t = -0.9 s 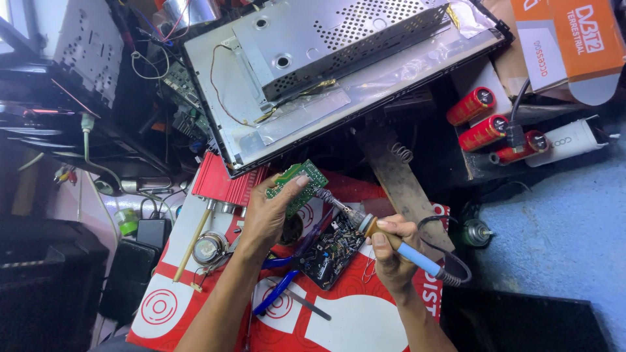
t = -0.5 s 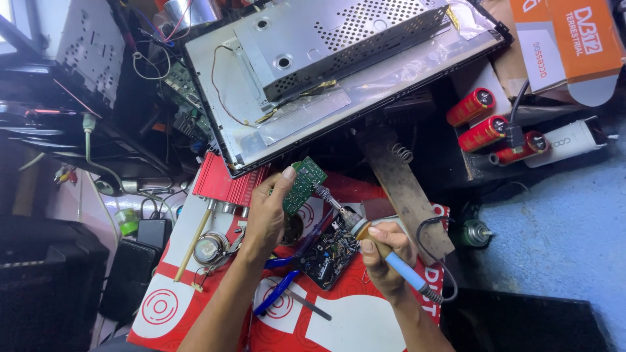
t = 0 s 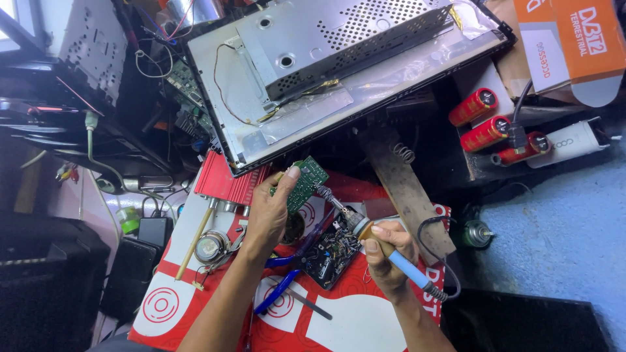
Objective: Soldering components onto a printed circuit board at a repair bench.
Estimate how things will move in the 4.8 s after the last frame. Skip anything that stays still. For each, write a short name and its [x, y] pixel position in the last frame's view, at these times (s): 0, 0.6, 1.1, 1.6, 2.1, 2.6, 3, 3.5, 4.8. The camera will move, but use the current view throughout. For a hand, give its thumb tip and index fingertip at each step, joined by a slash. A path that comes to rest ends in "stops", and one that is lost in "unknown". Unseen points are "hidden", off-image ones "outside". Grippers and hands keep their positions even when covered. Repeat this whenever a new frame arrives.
blue-handled soldering iron: [379, 242] [374, 245] [361, 255] [369, 249] [369, 249] [369, 249] [370, 248] [371, 249] [378, 244]
left hand: [296, 171]/[297, 167] [296, 170]/[290, 168] [304, 176]/[305, 174] [305, 177]/[305, 174] [305, 177]/[305, 176] [305, 177]/[300, 174] [303, 177]/[304, 175] [302, 175]/[305, 172] [299, 176]/[295, 190]
right hand: [370, 241]/[376, 234] [362, 242]/[369, 236] [345, 251]/[354, 247] [355, 247]/[363, 242] [355, 246]/[364, 241] [356, 247]/[365, 242] [355, 247]/[365, 242] [356, 249]/[364, 243] [368, 242]/[375, 236]

